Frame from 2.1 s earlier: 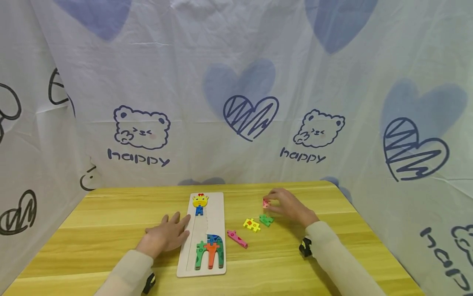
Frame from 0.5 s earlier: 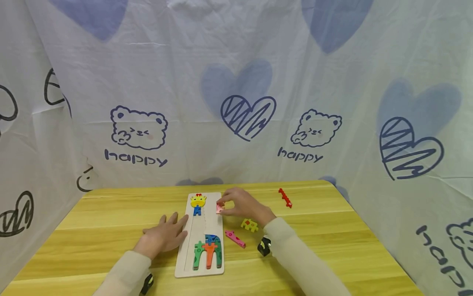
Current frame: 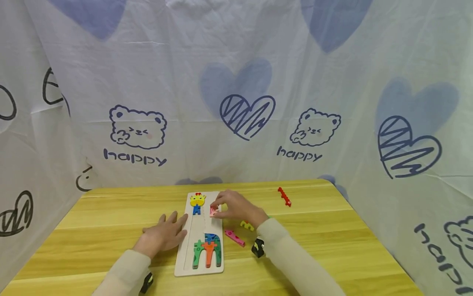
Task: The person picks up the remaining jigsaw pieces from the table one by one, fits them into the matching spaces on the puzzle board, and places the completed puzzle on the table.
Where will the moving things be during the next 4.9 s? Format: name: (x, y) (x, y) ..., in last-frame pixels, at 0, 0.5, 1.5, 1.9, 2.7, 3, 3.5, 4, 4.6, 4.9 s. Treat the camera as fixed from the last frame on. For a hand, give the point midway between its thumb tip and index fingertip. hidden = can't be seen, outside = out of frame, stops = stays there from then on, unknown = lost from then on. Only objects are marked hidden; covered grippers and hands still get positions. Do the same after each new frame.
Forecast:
small light pink puzzle piece: (214, 211) (208, 214) (198, 217) stops
right hand: (211, 209) (205, 212) (196, 215) (196, 214) (192, 215) (192, 215) (193, 216) (195, 216) (203, 210) (222, 208)

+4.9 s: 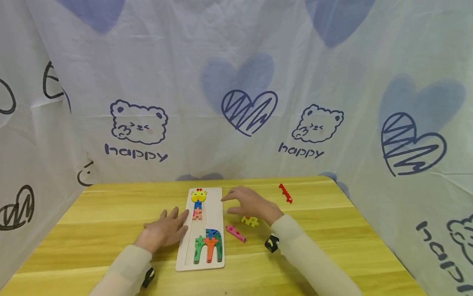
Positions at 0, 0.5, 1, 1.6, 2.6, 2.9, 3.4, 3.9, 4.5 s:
light green puzzle piece: (265, 215) (265, 215) (265, 215) (264, 215) (263, 215) (263, 216) (263, 217) (263, 217) (256, 210)
right hand: (223, 204) (249, 207) (259, 209) (261, 212) (258, 213) (258, 214) (258, 214) (257, 215) (251, 207)

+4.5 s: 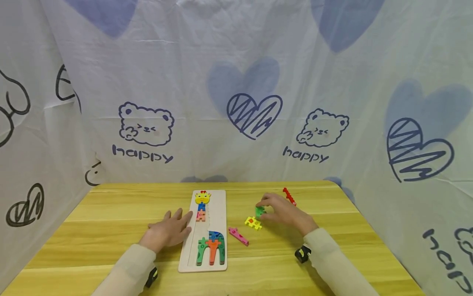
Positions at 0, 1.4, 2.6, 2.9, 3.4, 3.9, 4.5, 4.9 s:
light green puzzle piece: (260, 212) (225, 217) (204, 223) (201, 224) stops
right hand: (255, 209) (223, 215) (201, 222) stops

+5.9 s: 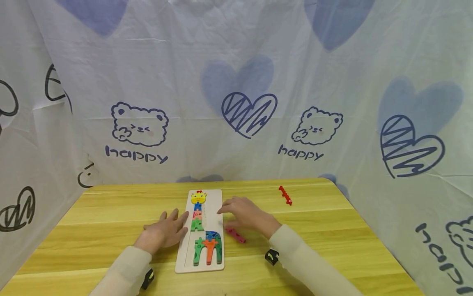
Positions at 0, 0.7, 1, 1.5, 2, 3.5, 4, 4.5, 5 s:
yellow puzzle piece with red spot: (251, 221) (251, 221) (250, 221) (251, 220) (248, 219) (225, 221) (212, 226) (202, 229) (197, 232)
right hand: (220, 217) (242, 218) (246, 219) (248, 218) (246, 217) (222, 220) (211, 223) (202, 227) (197, 230)

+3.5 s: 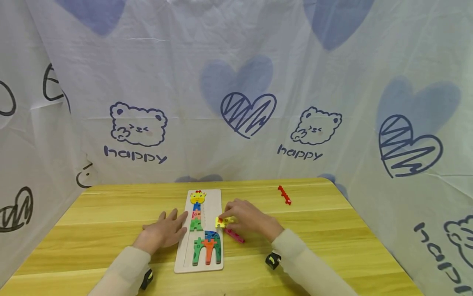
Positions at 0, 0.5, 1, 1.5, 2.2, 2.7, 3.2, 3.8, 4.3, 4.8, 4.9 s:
yellow puzzle piece with red spot: (224, 221) (211, 226) (201, 229) (196, 232) stops
right hand: (221, 220) (210, 223) (201, 227) (197, 230) (197, 232) (197, 232) (197, 232) (198, 232) (203, 222) (228, 205) (236, 201)

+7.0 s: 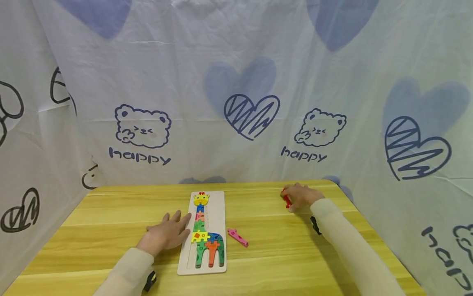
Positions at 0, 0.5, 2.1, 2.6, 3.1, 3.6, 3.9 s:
long red puzzle piece: (287, 199) (285, 202) (251, 206) (242, 209) (234, 212) (230, 213) (226, 213)
right hand: (280, 200) (279, 202) (247, 207) (238, 210) (230, 214) (227, 215) (223, 215)

